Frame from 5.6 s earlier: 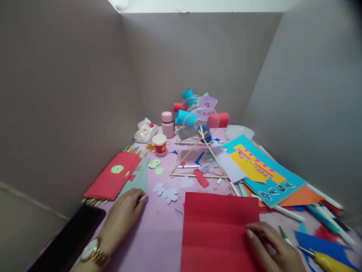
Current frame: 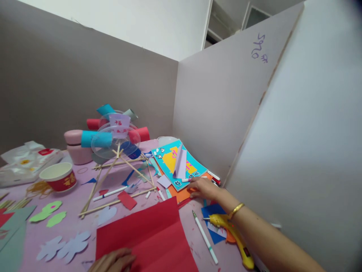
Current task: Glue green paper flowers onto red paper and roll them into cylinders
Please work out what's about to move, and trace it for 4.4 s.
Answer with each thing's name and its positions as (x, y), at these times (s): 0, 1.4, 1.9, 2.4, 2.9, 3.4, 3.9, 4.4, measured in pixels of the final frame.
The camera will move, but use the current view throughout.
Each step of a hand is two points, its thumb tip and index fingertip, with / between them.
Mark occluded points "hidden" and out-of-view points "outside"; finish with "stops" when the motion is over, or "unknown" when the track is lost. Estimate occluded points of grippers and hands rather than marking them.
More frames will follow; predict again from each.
creased red paper sheet: (148, 242) (148, 242) (148, 242) (140, 244) (143, 253) (147, 267) (150, 261) (149, 269)
right hand: (189, 196)/(188, 191) (183, 192)/(184, 188) (183, 192)/(184, 188) (181, 186)/(185, 187) (185, 185)/(185, 183) (182, 190)/(185, 190) (180, 200)/(181, 199) (180, 203)/(180, 204)

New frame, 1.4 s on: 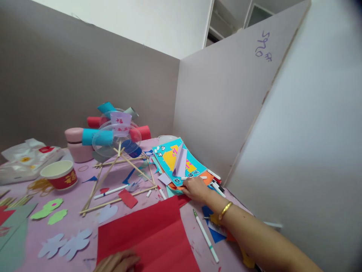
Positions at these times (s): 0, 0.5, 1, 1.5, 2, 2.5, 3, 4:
creased red paper sheet: (148, 240) (148, 240) (141, 242) (144, 251) (148, 265) (152, 259) (151, 267) (193, 170)
right hand: (183, 191)/(185, 187) (184, 191)/(185, 187) (182, 185)/(186, 186) (185, 184)/(186, 182) (183, 189)/(186, 189) (181, 199)/(182, 198) (181, 202)/(181, 203) (209, 173)/(205, 170)

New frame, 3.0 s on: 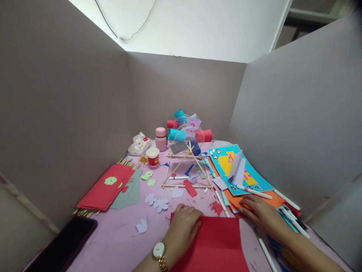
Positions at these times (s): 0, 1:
creased red paper sheet: (210, 246) (257, 177)
left hand: (198, 220)/(204, 223) (184, 201)/(183, 187)
right hand: (239, 206)/(238, 207) (283, 187)/(276, 182)

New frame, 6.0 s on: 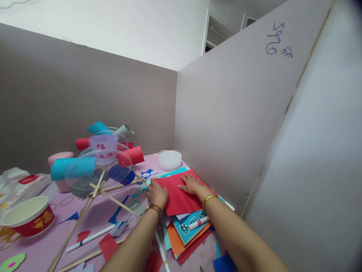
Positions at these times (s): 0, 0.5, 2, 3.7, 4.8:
creased red paper sheet: (180, 193) (182, 190) (182, 191) (191, 162) (210, 161)
turquoise paper pack cover with grey back: (189, 224) (189, 224) (189, 224) (182, 192) (181, 145)
folded lavender paper sheet: hidden hidden hidden (188, 165) (209, 155)
white marker with pink band: (199, 222) (199, 222) (197, 199) hidden hidden
left hand: (168, 183)/(164, 179) (186, 211)/(177, 192) (172, 239)/(171, 234) (188, 207)/(187, 197) (167, 181)/(173, 166)
right hand: (182, 187)/(182, 179) (189, 190)/(188, 184) (201, 217)/(199, 199) (202, 185)/(203, 181) (217, 176)/(219, 175)

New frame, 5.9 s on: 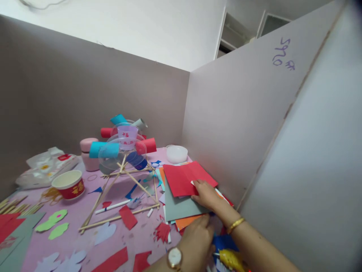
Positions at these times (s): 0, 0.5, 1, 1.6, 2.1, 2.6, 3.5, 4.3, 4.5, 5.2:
creased red paper sheet: (188, 178) (190, 176) (194, 170) (195, 171) (195, 173) (190, 175) stops
turquoise paper pack cover with grey back: (182, 206) (185, 196) (188, 182) (190, 185) (192, 191) (188, 203) stops
lavender paper scrap: (170, 198) (170, 198) (176, 190) (167, 166) (182, 174) stops
black-handled scissors: (183, 198) (183, 198) (183, 198) (183, 198) (182, 199) (187, 206) (190, 194) stops
white marker with pink band: (194, 184) (201, 189) stops
bunch of white markers: (231, 210) (231, 210) (231, 210) (231, 210) (231, 210) (231, 210) (231, 210) (225, 199) (221, 189) (214, 170)
left hand: (214, 248)/(218, 235) (177, 246)/(183, 260) (175, 205)/(176, 198) (156, 175)/(158, 168) (183, 210)/(185, 208) (181, 214)/(179, 224) (197, 214)/(197, 210) (195, 218)/(196, 209) stops
right hand: (190, 196)/(191, 185) (193, 206)/(194, 206) (200, 192)/(202, 194) (202, 193)/(202, 198) (199, 199)/(199, 204) (216, 196)/(218, 192) (230, 208)/(232, 205) (224, 206)/(226, 203) unknown

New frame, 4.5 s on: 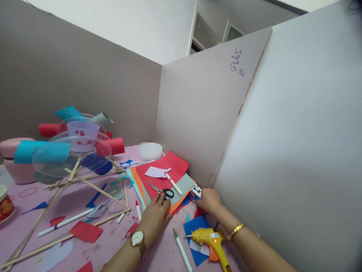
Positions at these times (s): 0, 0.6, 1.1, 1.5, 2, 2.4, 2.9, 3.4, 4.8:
bunch of white markers: (193, 182) (186, 166) (175, 178) (179, 185) stops
yellow hot glue gun: (210, 239) (210, 239) (210, 239) (210, 239) (213, 243) (220, 244) (219, 248) outside hidden
left hand: (169, 214)/(171, 205) (169, 214)/(170, 205) (170, 217)/(172, 202) (140, 240)/(145, 217) outside unknown

